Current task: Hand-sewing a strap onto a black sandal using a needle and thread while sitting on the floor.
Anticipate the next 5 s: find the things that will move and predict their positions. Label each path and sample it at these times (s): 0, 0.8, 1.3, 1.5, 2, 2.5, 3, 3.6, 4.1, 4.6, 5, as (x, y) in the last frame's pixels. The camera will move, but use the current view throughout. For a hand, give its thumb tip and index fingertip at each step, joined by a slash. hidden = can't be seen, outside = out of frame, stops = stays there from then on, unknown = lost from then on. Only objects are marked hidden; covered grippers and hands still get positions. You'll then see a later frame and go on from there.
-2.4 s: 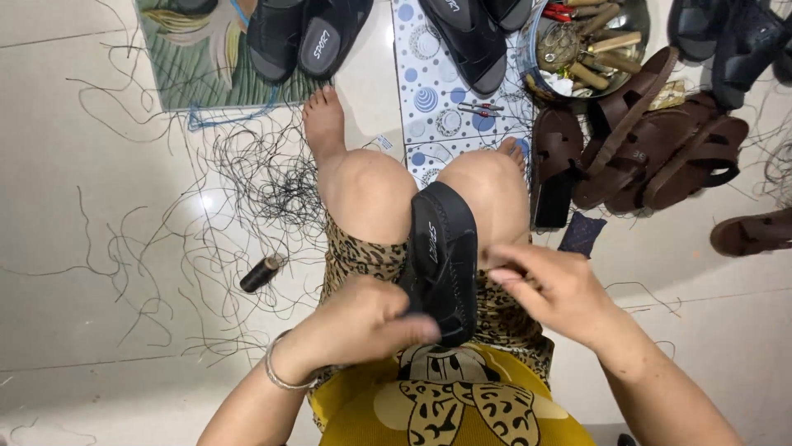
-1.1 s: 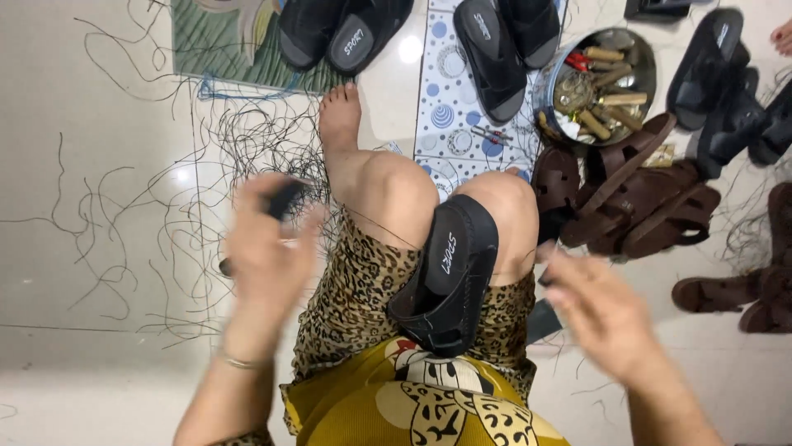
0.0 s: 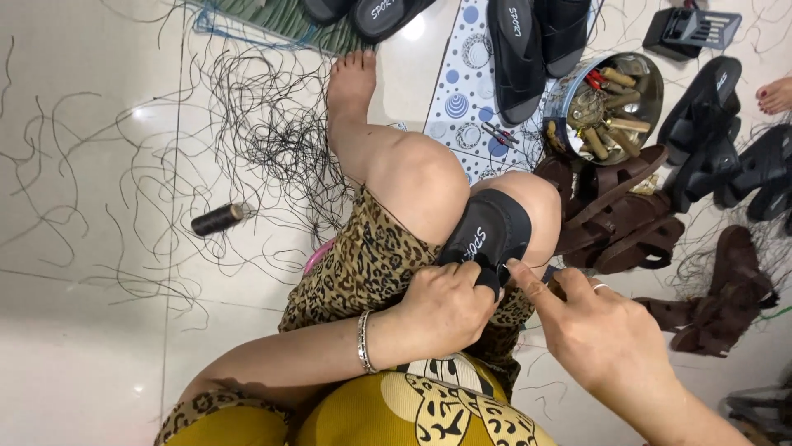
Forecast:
black SPORT slide sandal: (483, 248) (485, 247) (473, 270) (473, 270) (473, 270) (473, 270) (473, 270) (484, 253) (456, 268) (481, 267) (481, 267)
wooden-handled sewing awl: (544, 280) (536, 270) (493, 271) (504, 270) (505, 270) (504, 270) (579, 305) (550, 323) (536, 316) (524, 310) (528, 313)
black sewing thread strand: hidden hidden hidden hidden (453, 162) (446, 188) (426, 221) (448, 191) (512, 264) (438, 197) (435, 204)
left hand: (487, 296)/(470, 302) (488, 299)/(469, 302) (457, 284)/(428, 294) (277, 154)/(276, 141) (457, 264)/(442, 269) (468, 277)/(466, 281) (404, 210)/(409, 179) (500, 327)/(487, 327) (422, 281)/(382, 295) (430, 164)/(448, 136) (356, 76)/(382, 87)
right hand: (555, 308)/(520, 260) (545, 290)/(518, 266) (509, 283)/(516, 264) (515, 287)/(524, 267) (513, 281)/(523, 267) (512, 281)/(519, 262) (555, 319)/(548, 280) (535, 292)/(519, 286) (684, 246)/(686, 250) (510, 310)/(495, 298) (541, 286)/(518, 300)

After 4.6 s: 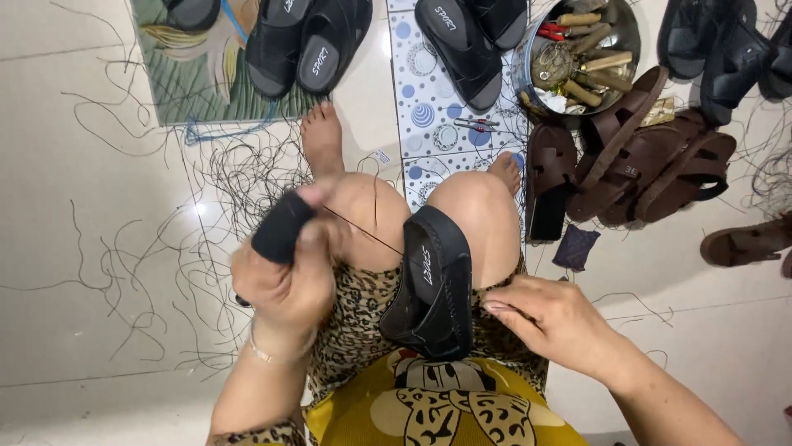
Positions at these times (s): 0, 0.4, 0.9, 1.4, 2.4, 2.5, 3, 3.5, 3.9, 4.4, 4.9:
wooden-handled sewing awl: (510, 305) (499, 312) (531, 321) (489, 281) (476, 268) (461, 267) (458, 268) (517, 264) (525, 282) hidden hidden
black sewing thread strand: (365, 232) (363, 240) (358, 250) (355, 257) hidden hidden hidden (492, 267) (484, 278) (483, 266) (482, 253)
left hand: (310, 221)/(325, 188) (250, 159)/(278, 157) (421, 314)/(402, 314) (293, 214)/(279, 200) (437, 256)/(422, 242) (437, 254)/(429, 233) (427, 315)/(412, 319) (436, 280)/(429, 274) (428, 266)/(421, 272) (419, 297)/(429, 274) (346, 283)/(377, 256)
right hand: (497, 309)/(478, 300) (502, 282)/(489, 301) (501, 311)/(491, 305) (509, 298)/(472, 274) (494, 282)/(476, 267) (490, 280)/(474, 264) (479, 276)/(466, 256) (557, 300)/(518, 244) (508, 282)/(500, 287) (508, 255)/(505, 252) (535, 263)/(523, 221)

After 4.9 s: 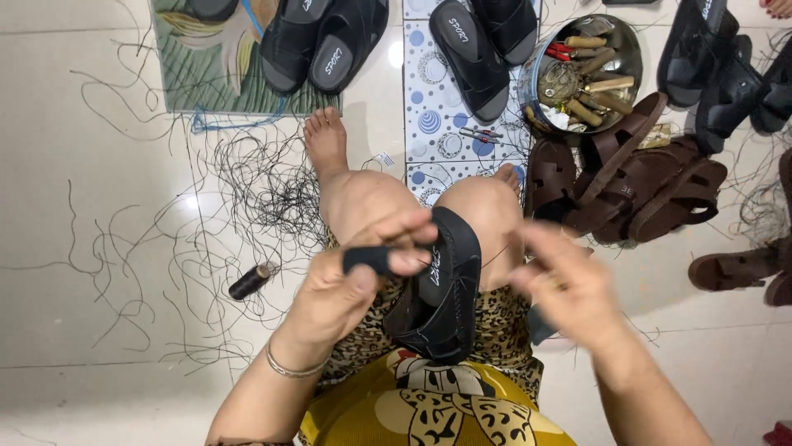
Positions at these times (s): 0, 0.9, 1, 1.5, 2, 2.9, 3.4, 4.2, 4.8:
black SPORT slide sandal: (441, 287) (441, 287) (441, 287) (433, 296) (431, 291) (449, 278) (459, 278) (450, 284) (448, 297)
wooden-handled sewing awl: hidden (548, 279) (555, 284) (518, 281) (505, 267) (472, 264) (510, 264) (520, 284) (520, 298)
black sewing thread strand: (495, 258) (374, 264) (367, 262) hidden hidden (373, 256) (418, 261) (489, 270) (442, 262)
left hand: (369, 274)/(402, 251) (317, 259)/(324, 257) (203, 214)/(211, 238) (443, 263)/(439, 242) (446, 249)/(432, 243) (433, 318)/(421, 316) (446, 279)/(441, 269) (433, 265)/(435, 234) (440, 302)/(448, 261)
right hand: (539, 272)/(531, 231) (536, 300)/(521, 244) (541, 300)/(523, 251) (526, 306)/(485, 276) (517, 284)/(476, 261) (489, 271)/(491, 258) (525, 277)/(492, 248) (496, 291)/(490, 278) (522, 257)/(514, 250)

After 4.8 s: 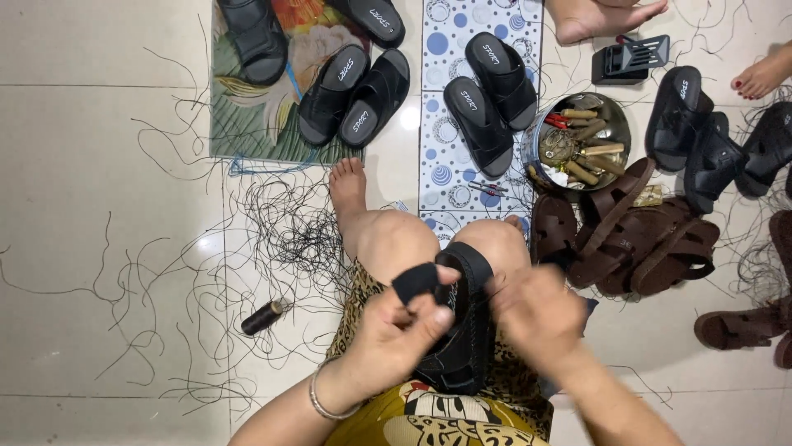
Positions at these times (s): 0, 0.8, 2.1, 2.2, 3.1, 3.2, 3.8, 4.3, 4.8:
black SPORT slide sandal: (460, 317) (460, 317) (442, 309) (444, 309) (449, 301) (452, 307) (460, 307) (445, 299) (445, 299)
wooden-handled sewing awl: (520, 324) (520, 341) (516, 297) (518, 295) (483, 293) (481, 292) (533, 311) (531, 314) (528, 317)
black sewing thread strand: (447, 287) (384, 273) hidden hidden hidden hidden (502, 305) (498, 291) (495, 276)
left hand: (445, 319)/(452, 282) (270, 206)/(300, 236) (453, 279)/(436, 268) (454, 277)/(439, 266) (451, 324)/(453, 318) (442, 297)/(434, 299) (463, 289)/(443, 305) (445, 313)/(456, 284) (372, 278)/(401, 273)
right hand: (520, 288)/(513, 281) (519, 333)/(506, 339) (534, 321)/(490, 286) (530, 317)/(489, 286) (500, 298)/(494, 275) (494, 296)/(491, 274) (522, 303)/(515, 319) (489, 306)/(489, 292) (532, 297)/(527, 254)

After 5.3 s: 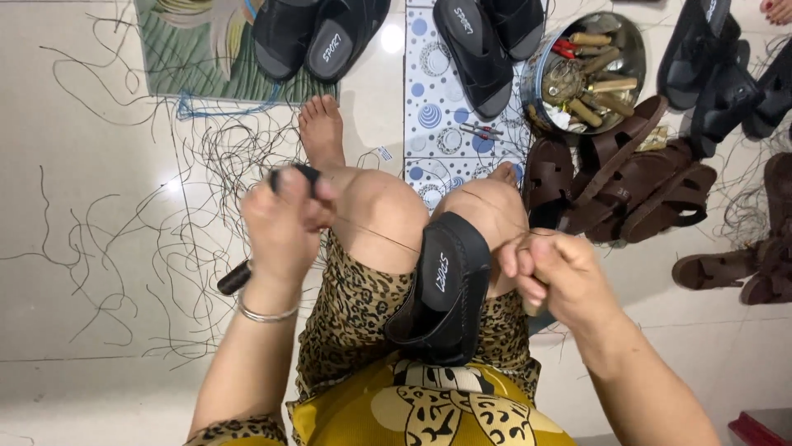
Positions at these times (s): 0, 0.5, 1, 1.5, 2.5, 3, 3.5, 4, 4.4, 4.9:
black SPORT slide sandal: (443, 290) (443, 290) (442, 292) (448, 294) (460, 289) (452, 285) (447, 289) stops
wooden-handled sewing awl: (532, 297) (556, 259) (530, 275) (482, 272) (558, 278) (552, 293) (539, 296) (528, 299) (525, 304) (578, 257)
black sewing thread strand: (377, 235) (380, 247) hidden hidden (504, 270) (503, 289) (524, 238) (401, 227) (375, 233) (372, 247)
left hand: (301, 183)/(331, 205) (199, 193)/(197, 198) (450, 259)/(446, 244) (452, 273)/(436, 258) (461, 270)/(449, 264) (427, 251)/(432, 225) (425, 282)/(421, 281) (320, 226)/(355, 216) (252, 150)/(296, 177) (223, 206)/(244, 226)
right hand: (541, 234)/(524, 274) (562, 285)/(544, 244) (534, 297)/(494, 264) (494, 283)/(497, 259) (548, 286)/(534, 270) (520, 299)/(511, 298) (597, 224)/(588, 219) (501, 295)/(489, 266) (542, 252)/(524, 279) (565, 278)/(554, 218)

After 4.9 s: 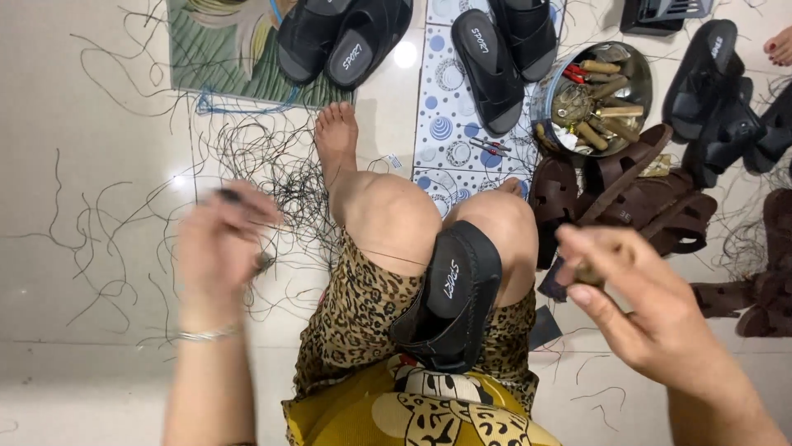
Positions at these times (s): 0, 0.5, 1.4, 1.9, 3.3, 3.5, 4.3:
wooden-handled sewing awl: (584, 273) (524, 274) (493, 275) (595, 280) hidden (702, 256) (542, 310)
black sewing thread strand: (377, 253) (380, 254) (385, 257) (521, 271) (530, 260) (511, 268) (501, 300)
left hand: (233, 205)/(252, 226) (454, 275)/(432, 232) (472, 348)/(455, 340) (452, 274)/(443, 271) (432, 289)/(411, 293) (452, 293)/(448, 289) (423, 312)/(417, 313)
right hand: (571, 292)/(562, 232) (543, 299)/(500, 268) (512, 287)/(507, 261) (600, 298)/(593, 273) (771, 193)/(752, 193) (746, 205)/(745, 192) (519, 311)/(503, 290)

